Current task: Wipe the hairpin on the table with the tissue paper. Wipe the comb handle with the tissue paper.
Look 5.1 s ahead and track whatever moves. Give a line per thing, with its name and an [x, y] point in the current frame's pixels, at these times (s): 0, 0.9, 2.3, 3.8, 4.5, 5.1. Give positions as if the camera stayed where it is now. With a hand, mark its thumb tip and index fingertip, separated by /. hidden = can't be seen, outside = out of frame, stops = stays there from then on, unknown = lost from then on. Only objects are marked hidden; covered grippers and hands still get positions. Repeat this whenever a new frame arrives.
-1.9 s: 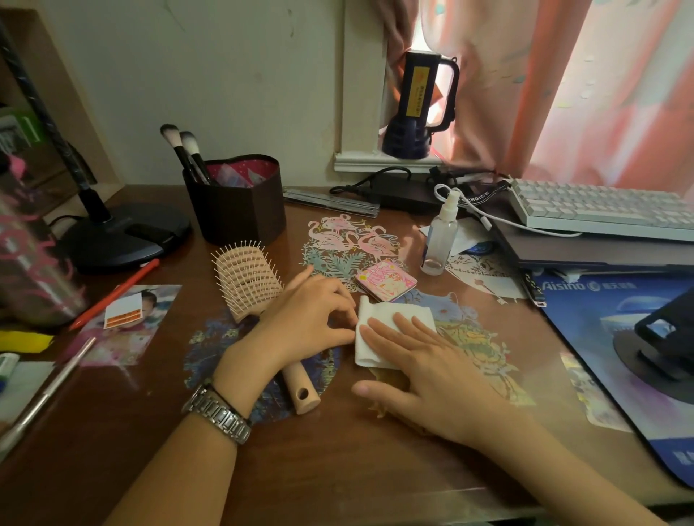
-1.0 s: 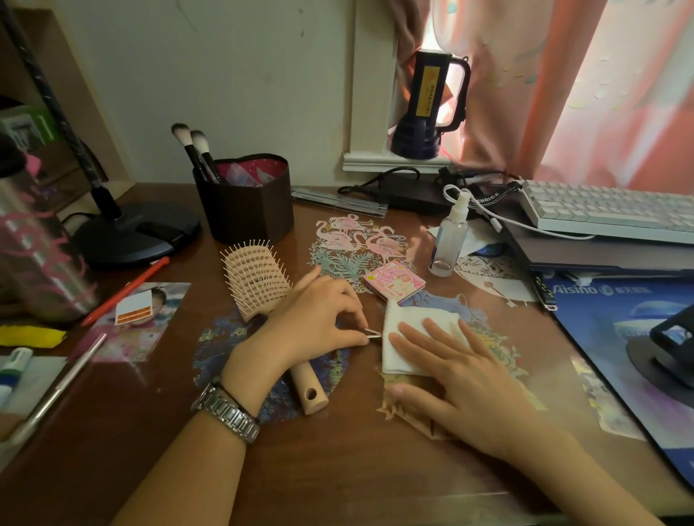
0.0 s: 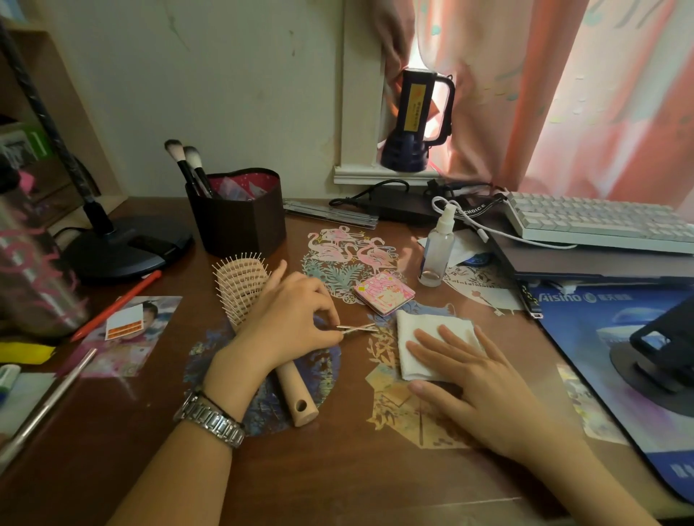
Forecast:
white folded tissue paper: [438, 344] [433, 340] [434, 357] [338, 369] [371, 372] [389, 370]
small beige crossed hairpin: [357, 329] [351, 315] stops
beige vented hairbrush comb: [260, 328] [265, 322] [274, 361] [308, 348] stops
left hand: [349, 329]/[339, 321] [263, 277]/[260, 263] [259, 364]/[261, 305] [301, 374]/[291, 327] stops
right hand: [415, 383]/[402, 338] [416, 387]/[399, 338] [417, 388]/[404, 340] [346, 358]/[325, 340] [371, 372]/[359, 348] [396, 376]/[380, 350]

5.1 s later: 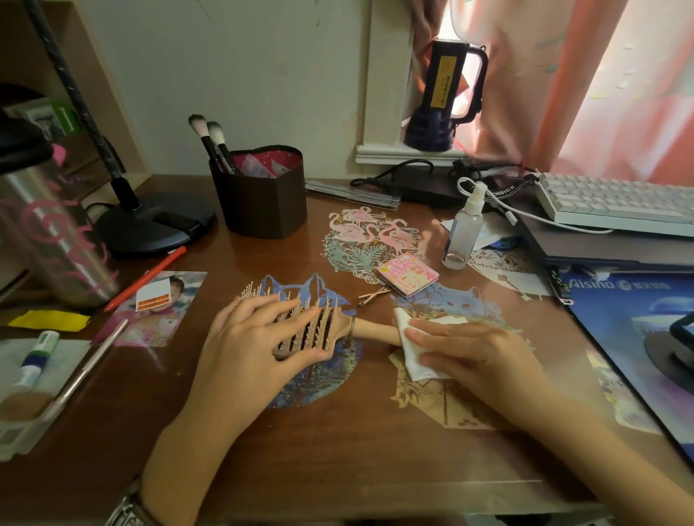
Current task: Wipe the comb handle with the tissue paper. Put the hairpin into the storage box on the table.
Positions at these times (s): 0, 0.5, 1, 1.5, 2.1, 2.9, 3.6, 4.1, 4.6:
white folded tissue paper: [423, 347] [367, 338] [417, 344] [387, 337] [469, 350] [500, 343] stops
beige vented hairbrush comb: [338, 324] [336, 325] [339, 325] [339, 324] [341, 324] [340, 325] [331, 326] [338, 280] [351, 211]
left hand: [326, 350]/[314, 308] [326, 350]/[314, 307] [326, 351]/[314, 305] [327, 351]/[314, 303] [330, 349]/[312, 300] [330, 354]/[312, 297] [295, 346]/[274, 288] [291, 297]/[264, 238] [308, 229]/[286, 192]
right hand: [421, 356]/[405, 330] [365, 343]/[352, 317] [418, 357]/[401, 328] [391, 349]/[374, 324] [472, 359]/[453, 329] [439, 357]/[427, 316] [356, 335]/[354, 313] [361, 282]/[362, 271] [366, 207]/[376, 213]

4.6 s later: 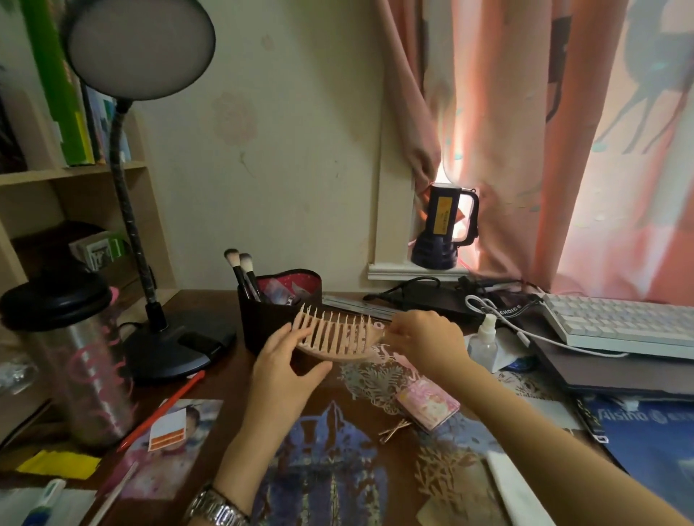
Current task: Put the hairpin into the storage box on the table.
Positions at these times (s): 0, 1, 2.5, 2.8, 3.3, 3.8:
beige vented hairbrush comb: [369, 337] [385, 327] stops
pink patterned square compact mirror: [427, 402] [427, 402] [424, 402] [424, 401] [408, 356] [294, 361]
left hand: [328, 359]/[309, 322] [335, 369]/[325, 330] [344, 393]/[343, 365] [345, 394]/[344, 366] [325, 387]/[320, 362] [243, 373]/[234, 355]
right hand: [382, 333]/[392, 338] [398, 322]/[402, 324] [439, 426]/[399, 379] [435, 424]/[403, 378] [404, 377]/[399, 344] [281, 381]/[285, 337]

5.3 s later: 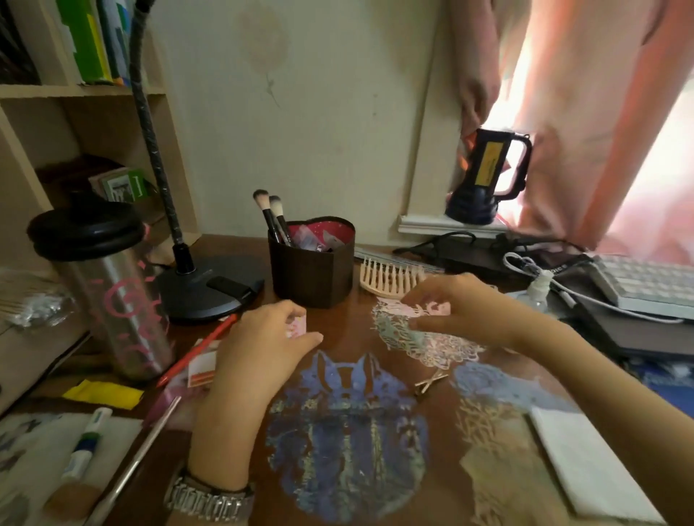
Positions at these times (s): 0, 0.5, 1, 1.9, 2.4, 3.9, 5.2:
small beige crossed hairpin: [432, 382] [430, 381] [427, 383] [421, 390] [421, 381] [343, 249] [321, 260]
left hand: [324, 329]/[308, 304] [441, 391]/[420, 372] [423, 371]/[411, 354] [381, 369]/[370, 347] [381, 368]/[370, 347] [313, 265]/[302, 232] [298, 258]/[302, 233]
right hand: [406, 322]/[398, 302] [451, 376]/[436, 356] [446, 407]/[442, 388] [422, 375]/[420, 362] [426, 369]/[427, 353] [345, 225]/[346, 226] [316, 241]/[319, 241]

